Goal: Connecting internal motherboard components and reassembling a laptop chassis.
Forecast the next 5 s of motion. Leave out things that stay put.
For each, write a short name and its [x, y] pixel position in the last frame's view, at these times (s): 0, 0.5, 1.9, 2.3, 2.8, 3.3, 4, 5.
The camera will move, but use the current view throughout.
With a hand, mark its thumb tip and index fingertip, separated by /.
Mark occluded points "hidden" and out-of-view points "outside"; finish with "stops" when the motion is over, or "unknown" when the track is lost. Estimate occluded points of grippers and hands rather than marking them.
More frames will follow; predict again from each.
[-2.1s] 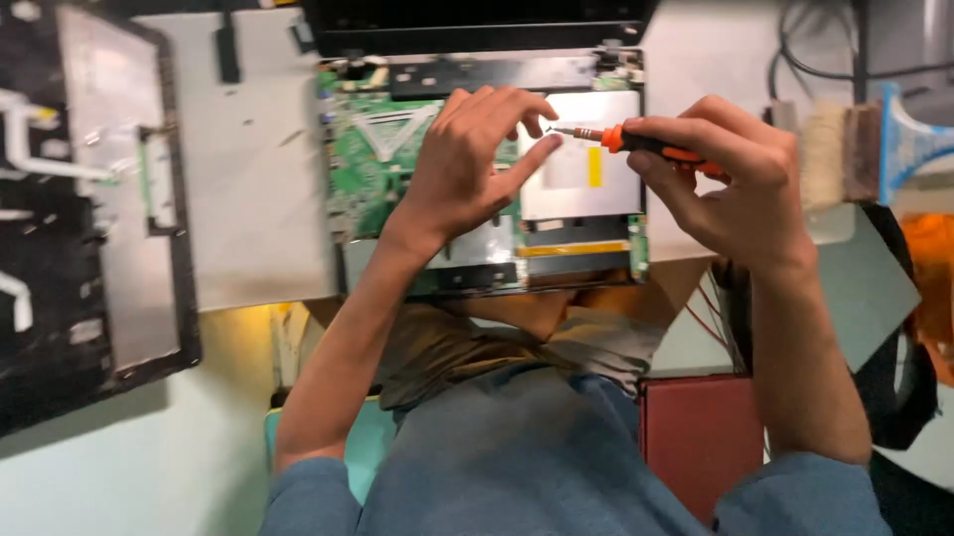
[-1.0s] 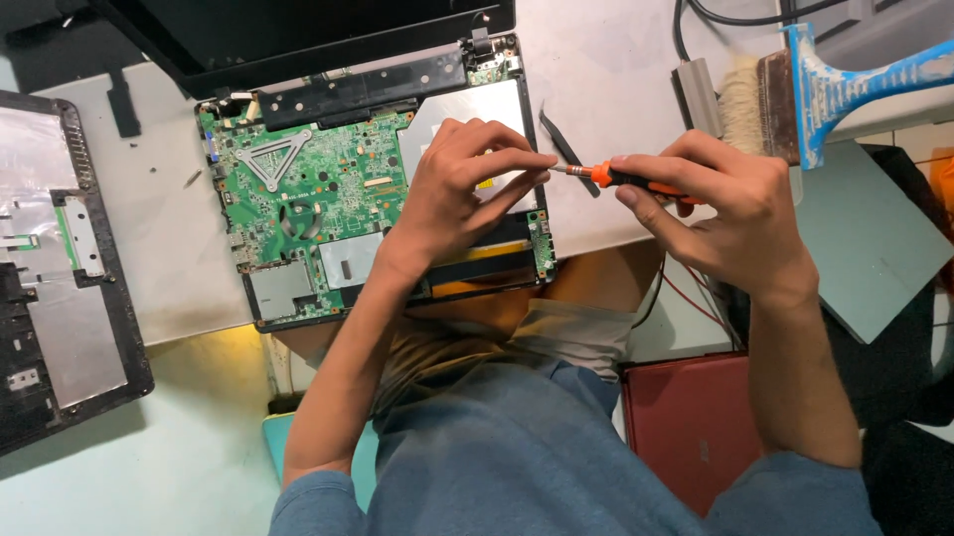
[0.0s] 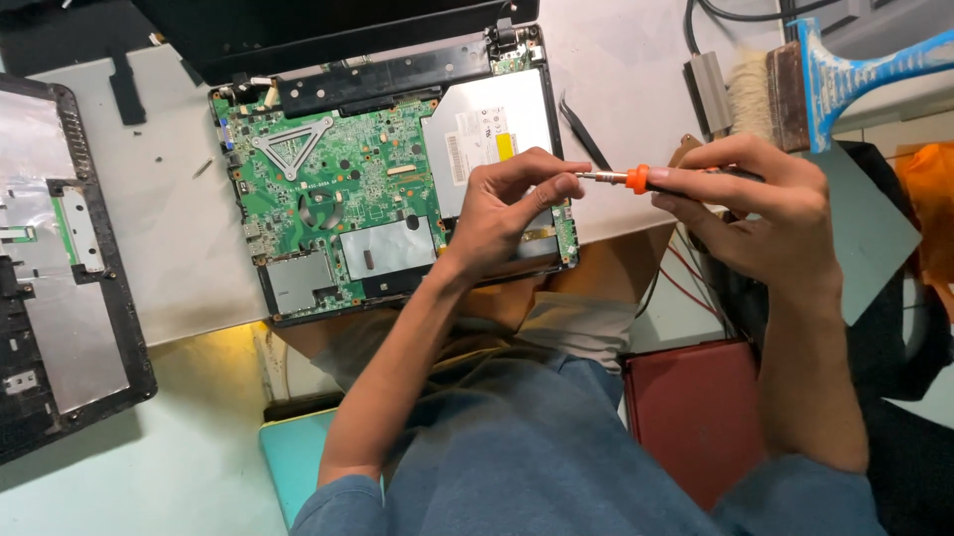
orange and black screwdriver: [666, 182] [657, 226] [567, 195] [581, 170] [585, 176] [577, 168] [576, 173] [587, 173]
tiny screw: [575, 174] [564, 222] hidden hidden hidden hidden hidden hidden
left hand: [571, 190]/[584, 174] [562, 236]/[572, 225] [543, 270]/[548, 217] [534, 220]/[527, 190] [567, 212]/[575, 198] [562, 211]/[563, 186] [563, 213]/[567, 193] [578, 225]/[579, 192]
right hand: [656, 204]/[660, 180] [657, 249]/[627, 236] [569, 213]/[578, 181] [556, 179]/[581, 136] [562, 162]/[600, 158] [513, 170]/[613, 170] [527, 170]/[613, 182] [561, 152]/[639, 191]

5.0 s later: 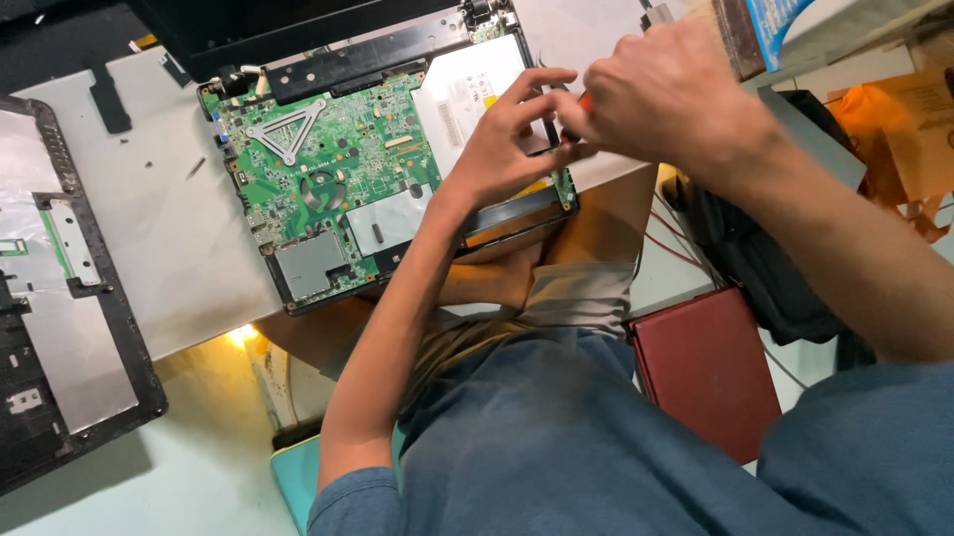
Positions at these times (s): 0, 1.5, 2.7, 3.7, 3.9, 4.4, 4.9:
orange and black screwdriver: [587, 103] [588, 107] [113, 135] [400, 133] [501, 126] [652, 125] [630, 164]
tiny screw: [124, 141] [124, 141] [124, 141] [371, 171] [441, 165] [556, 163] [564, 196]
left hand: [587, 155]/[581, 124] [558, 138]/[576, 114] [161, 277]/[127, 259] [305, 192]/[306, 179] [410, 171]/[401, 155] [557, 148]/[564, 125] [540, 208]/[557, 168]
right hand: [561, 86]/[638, 112] [591, 121]/[565, 103] [128, 168]/[101, 131] [402, 148]/[391, 126] [502, 143]/[492, 118] [643, 146]/[637, 106] [617, 168]/[619, 154]

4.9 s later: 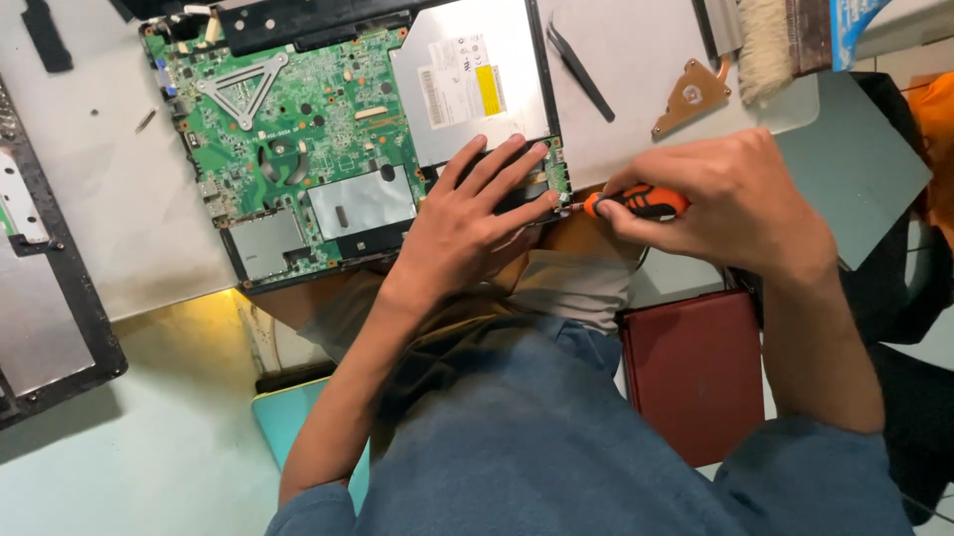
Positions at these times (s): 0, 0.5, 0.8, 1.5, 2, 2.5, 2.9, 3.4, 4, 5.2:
orange and black screwdriver: [632, 203] [596, 237] [586, 200] [581, 214] [595, 211] [598, 214] [593, 221] [605, 212] hidden [588, 246]
left hand: [530, 229]/[553, 190] [524, 249]/[554, 212] [527, 235]/[548, 202] [568, 246]/[583, 221] [587, 264]/[581, 230] [571, 243]/[587, 222] [567, 237]/[570, 214] [580, 234]/[586, 215] [580, 242]/[597, 209] [532, 208]/[563, 177]
right hand: [618, 204]/[622, 189] [583, 235]/[592, 213] [557, 203]/[612, 175] [588, 222]/[606, 185] [572, 189]/[629, 186] [545, 235]/[618, 187] [552, 249]/[610, 186] [619, 227]/[632, 190] [562, 227]/[651, 225] [558, 271]/[626, 226]

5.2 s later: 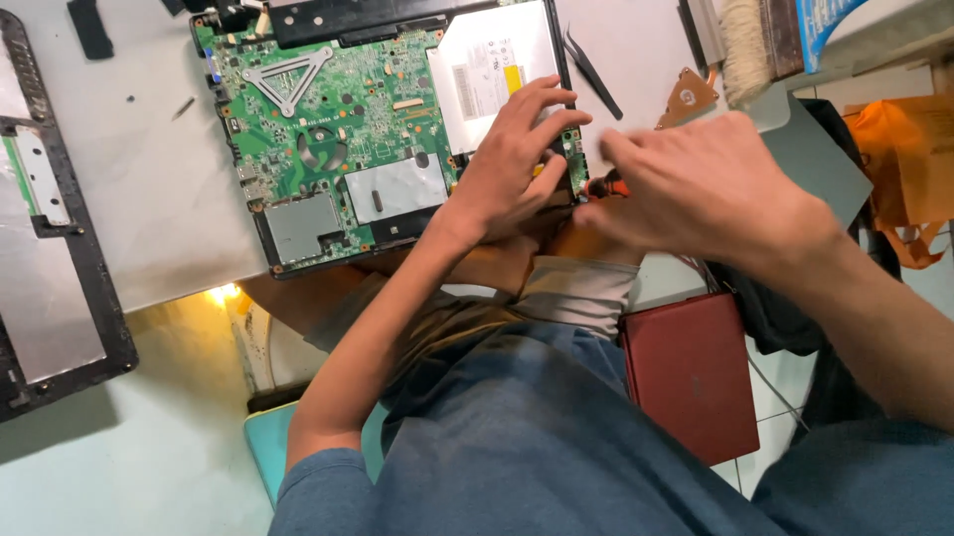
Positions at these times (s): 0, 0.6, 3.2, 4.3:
orange and black screwdriver: [610, 186] [610, 179] outside outside
right hand: [582, 212]/[645, 164] [599, 186]/[648, 171] [608, 12]/outside outside

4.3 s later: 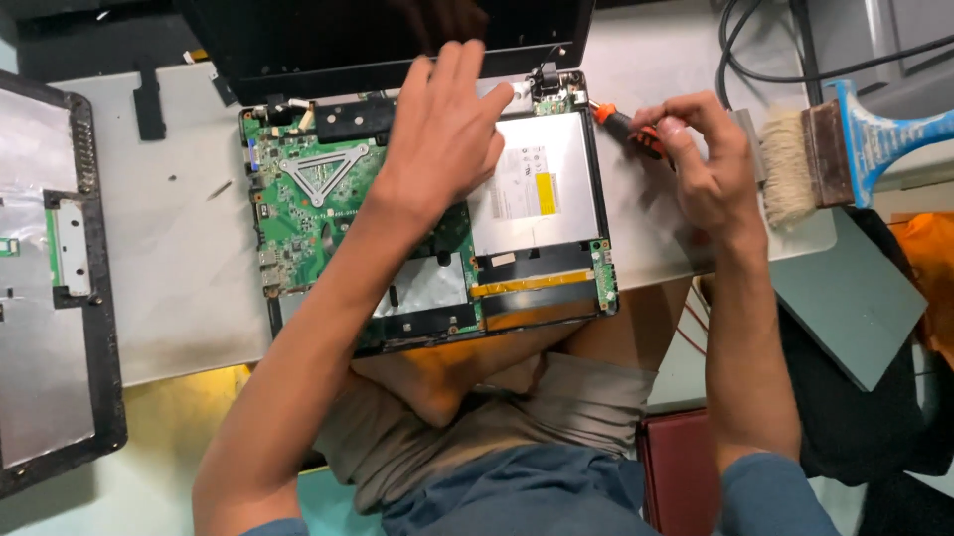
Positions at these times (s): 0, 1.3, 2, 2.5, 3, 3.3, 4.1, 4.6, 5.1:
orange and black screwdriver: [629, 131] [593, 136] stops
black curved tweezers: hidden [617, 125] [613, 133] [613, 133] [616, 133] [674, 82] [617, 60] [601, 81] [612, 91]
left hand: [490, 121]/[492, 93] [529, 108]/[525, 97] [529, 112]/[533, 104] [530, 119]/[535, 109] [532, 112]/[523, 108] [533, 124]/[527, 115] [539, 119]/[544, 110] [542, 63]/[538, 48] [535, 78]/[545, 72]
right hand: [665, 128]/[651, 112] [588, 98]/[602, 104] [589, 102]/[598, 108] [587, 101]/[597, 109] [594, 110]/[607, 103] [638, 60]/[647, 60] [600, 45]/[604, 44] [588, 64]/[593, 67] [592, 78]/[597, 76]

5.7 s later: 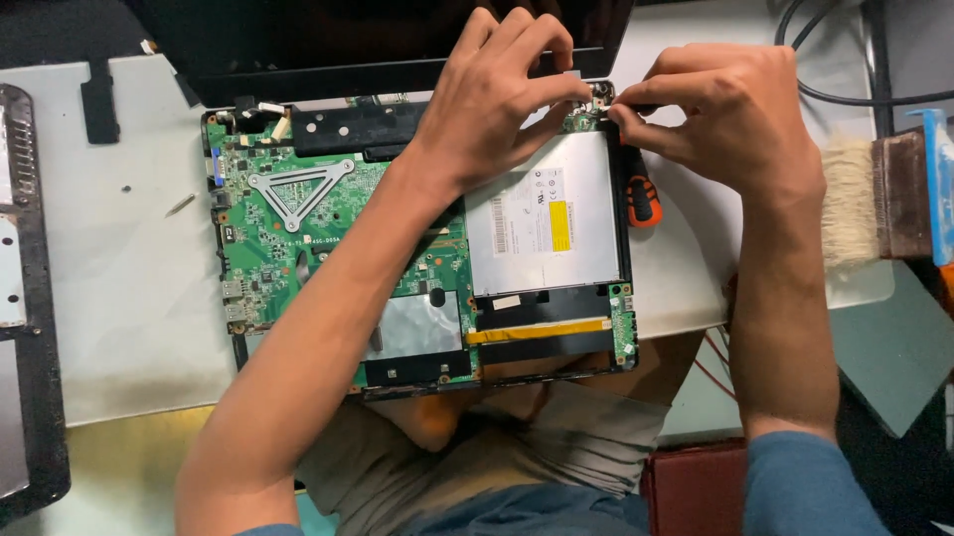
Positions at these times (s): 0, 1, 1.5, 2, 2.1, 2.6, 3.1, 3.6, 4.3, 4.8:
black curved tweezers: [638, 107] [633, 129] hidden hidden hidden hidden hidden hidden [630, 137] [612, 157]
left hand: [559, 99]/[573, 97] [560, 140]/[544, 127] [557, 143]/[549, 130] [558, 149]/[533, 132] [559, 149]/[534, 133] [556, 141]/[561, 123] [547, 146]/[545, 132] [549, 150]/[527, 141] [546, 157]/[543, 146] [547, 150]/[525, 143]
right hand: [616, 104]/[626, 104] [620, 110]/[627, 114] [622, 113]/[627, 113] [620, 115]/[624, 116] [620, 115]/[626, 119] [612, 116]/[627, 132] [606, 128]/[628, 135] [610, 125]/[632, 134] [604, 121]/[622, 121] [596, 139]/[603, 138]

